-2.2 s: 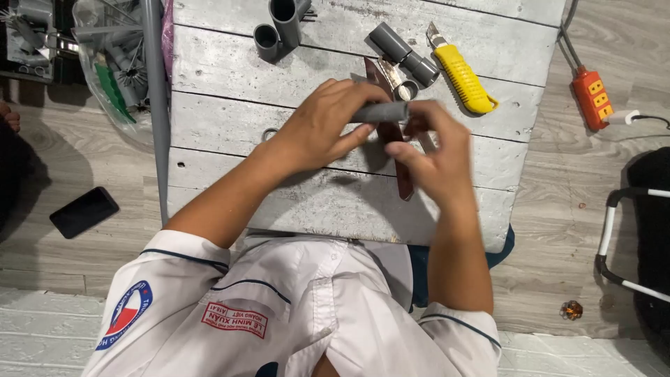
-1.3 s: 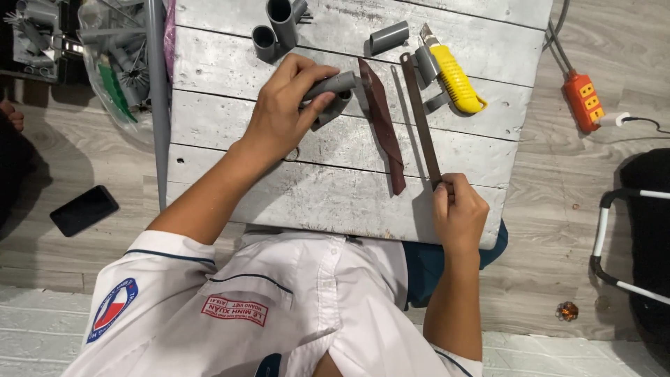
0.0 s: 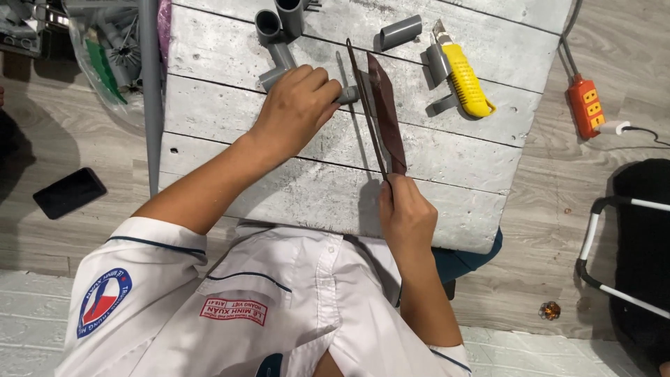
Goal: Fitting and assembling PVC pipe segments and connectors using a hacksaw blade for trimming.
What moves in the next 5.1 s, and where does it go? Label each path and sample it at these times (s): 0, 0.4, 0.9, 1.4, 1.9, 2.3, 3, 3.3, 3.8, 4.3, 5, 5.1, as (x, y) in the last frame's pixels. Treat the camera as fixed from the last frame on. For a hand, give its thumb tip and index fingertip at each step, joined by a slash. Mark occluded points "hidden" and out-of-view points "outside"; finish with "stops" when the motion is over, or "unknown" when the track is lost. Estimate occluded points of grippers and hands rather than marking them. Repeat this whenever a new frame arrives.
long gray PVC pipe segment: (333, 98) (336, 94) (337, 94) (337, 93) (337, 92) (338, 92) (341, 92) (351, 108) (366, 126) (358, 120) (355, 94) (355, 91)
hacksaw blade: (367, 112) (358, 117) (356, 108) (359, 110) (358, 107) (358, 108) (355, 86) (365, 91) (380, 82) (369, 69) stops
left hand: (334, 107)/(331, 97) (338, 105)/(333, 92) (334, 100)/(332, 98) (333, 91)/(327, 100) (332, 94)/(328, 96) (335, 101)/(332, 93) (343, 98)/(335, 88) (355, 116)/(353, 110) (373, 134)/(364, 128) (363, 126)/(357, 124) (365, 104)/(347, 97) (366, 104)/(354, 95)
right hand: (391, 183)/(388, 184) (389, 186)/(383, 196) (382, 182)/(380, 193) (381, 181)/(387, 190) (380, 175)/(383, 187) (378, 179)/(382, 190) (374, 162)/(378, 172) (380, 170)/(381, 178) (386, 160)/(387, 166) (379, 145)/(381, 151) (378, 151)/(384, 153) (379, 160)/(385, 161)

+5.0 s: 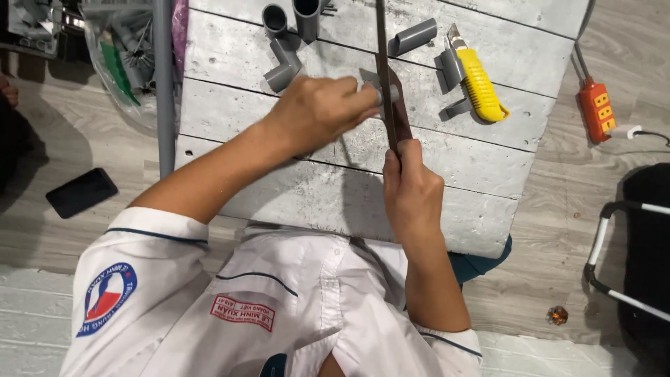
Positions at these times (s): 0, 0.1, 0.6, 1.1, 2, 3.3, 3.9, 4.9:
long gray PVC pipe segment: (371, 98) (371, 96) (356, 82) (369, 102) (381, 109) (379, 101) (387, 108) (376, 100)
hacksaw blade: (384, 73) (386, 77) (371, 86) (384, 82) (398, 68) (403, 77) (398, 71) (399, 63)
left hand: (381, 109)/(363, 102) (382, 109)/(370, 100) (361, 96)/(355, 85) (374, 113)/(368, 102) (388, 118)/(386, 107) (396, 103)/(383, 98) (394, 119)/(384, 114) (391, 102)/(376, 100)
right hand: (392, 156)/(397, 157) (393, 164)/(398, 165) (388, 175)/(390, 180) (391, 162)/(394, 170) (402, 151)/(403, 157) (407, 162)/(411, 169) (410, 153)/(410, 162) (401, 148)/(407, 138)

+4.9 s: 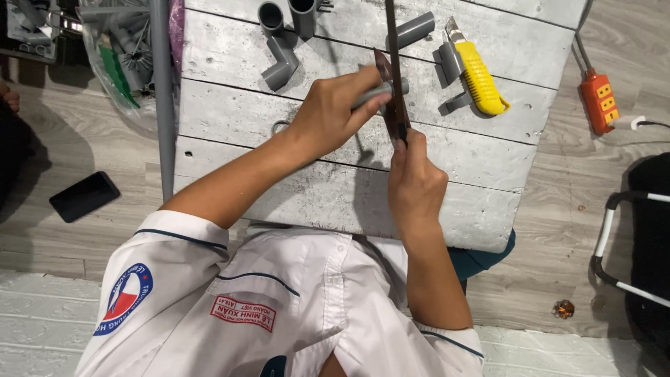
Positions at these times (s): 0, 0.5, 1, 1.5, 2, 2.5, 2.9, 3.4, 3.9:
long gray PVC pipe segment: (373, 96) (384, 68) (373, 77) (378, 83) (375, 72) (366, 56) (390, 96) (358, 60) (368, 94)
hacksaw blade: (395, 59) (397, 42) (373, 48) (385, 55) (391, 65) (383, 64) (405, 56) (370, 64) (382, 62)
left hand: (388, 97)/(373, 96) (390, 78)/(380, 76) (381, 80)/(382, 86) (384, 81)/(394, 87) (384, 76)/(393, 74) (374, 60)/(370, 71) (397, 104)/(375, 111) (364, 71)/(361, 65) (377, 105)/(366, 100)
right hand: (399, 144)/(406, 134) (409, 131)/(412, 125) (401, 125)/(395, 132) (407, 133)/(396, 145) (406, 137)/(400, 151) (403, 148)/(396, 160) (410, 136)/(402, 155) (397, 154)/(386, 170) (395, 151)/(385, 164)

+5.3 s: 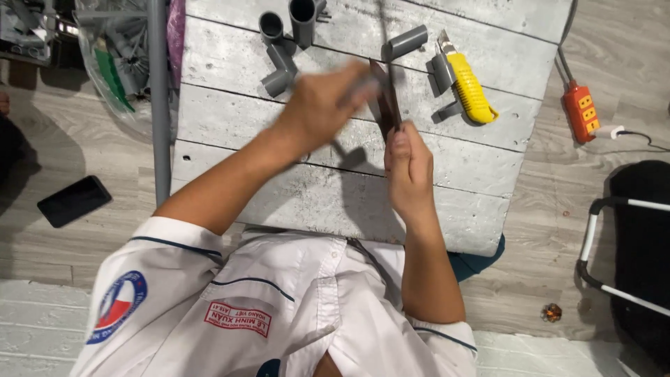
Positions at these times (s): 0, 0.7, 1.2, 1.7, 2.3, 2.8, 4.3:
long gray PVC pipe segment: (366, 84) (376, 83) (396, 59) outside (377, 28) (396, 69) (387, 72)
hacksaw blade: (388, 58) (396, 43) outside outside (406, 15) (402, 30) (415, 44)
left hand: (373, 86)/(373, 74) (381, 92)/(376, 77) (402, 69)/(397, 52) outside (400, 60)/(394, 43) (401, 82)/(391, 67) (396, 72)/(395, 62)
right hand: (400, 135)/(393, 157) (402, 133)/(385, 156) (425, 98)/(401, 128) (428, 91)/(422, 123) (425, 120)/(409, 145) (423, 123)/(405, 147) (419, 118)/(403, 140)

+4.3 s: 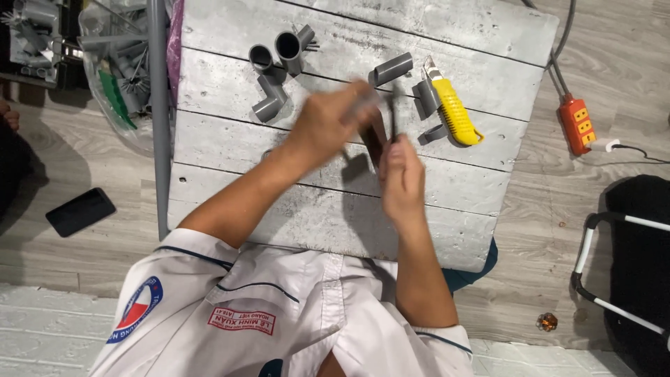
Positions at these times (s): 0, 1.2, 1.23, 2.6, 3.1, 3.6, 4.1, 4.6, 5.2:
long gray PVC pipe segment: (368, 104) (375, 111) (365, 94) (366, 104) (362, 95) (333, 81) (343, 77) (328, 61) (362, 112)
hacksaw blade: (394, 79) (394, 71) (386, 69) (386, 74) (374, 66) (363, 83) (364, 73) (352, 69) (384, 57)
left hand: (375, 105)/(377, 93) (380, 121)/(374, 108) (370, 106)/(364, 94) (369, 103)/(367, 97) (360, 105)/(361, 94) (363, 99)/(361, 84) (346, 82)/(346, 77) (324, 60)/(327, 60) (368, 109)/(366, 108)
right hand: (398, 149)/(386, 166) (400, 155)/(382, 176) (399, 159)/(381, 179) (394, 155)/(389, 177) (394, 158)/(385, 176) (384, 174)/(371, 192) (388, 165)/(373, 185) (379, 169)/(369, 181) (385, 153)/(372, 177)

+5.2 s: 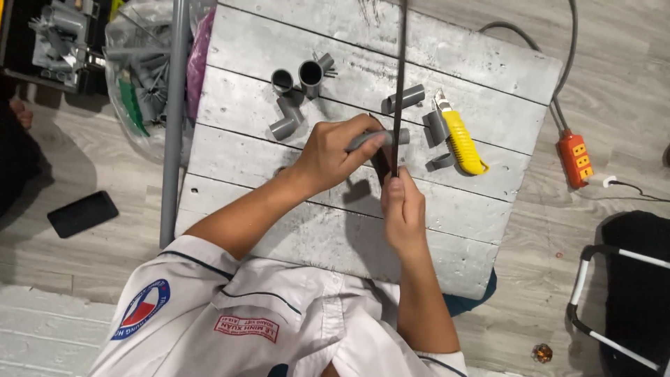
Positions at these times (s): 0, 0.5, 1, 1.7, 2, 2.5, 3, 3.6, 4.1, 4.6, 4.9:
long gray PVC pipe segment: (378, 139) (377, 122) (371, 109) (374, 123) (382, 133) (376, 131) (368, 96) (356, 86) (383, 140) (387, 147) (367, 108)
hacksaw blade: (400, 89) (397, 82) (387, 87) (401, 90) (410, 87) (402, 84) (384, 89) (377, 103) (403, 88) (409, 89) (387, 94)
left hand: (384, 137)/(381, 135) (381, 124)/(379, 123) (379, 126)/(374, 110) (380, 132)/(378, 121) (385, 139)/(382, 132) (384, 138)/(378, 132) (368, 95)/(366, 101) (354, 86)/(351, 90) (390, 146)/(382, 142) (393, 146)/(383, 149) (364, 101)/(359, 115)
right hand: (397, 179)/(382, 200) (400, 167)/(385, 190) (400, 176)/(384, 193) (401, 173)/(385, 193) (401, 171)/(381, 192) (406, 176)/(384, 193) (400, 184)/(382, 205) (394, 196)/(379, 212) (404, 184)/(384, 203) (403, 186)/(384, 200) (390, 191)/(373, 201)

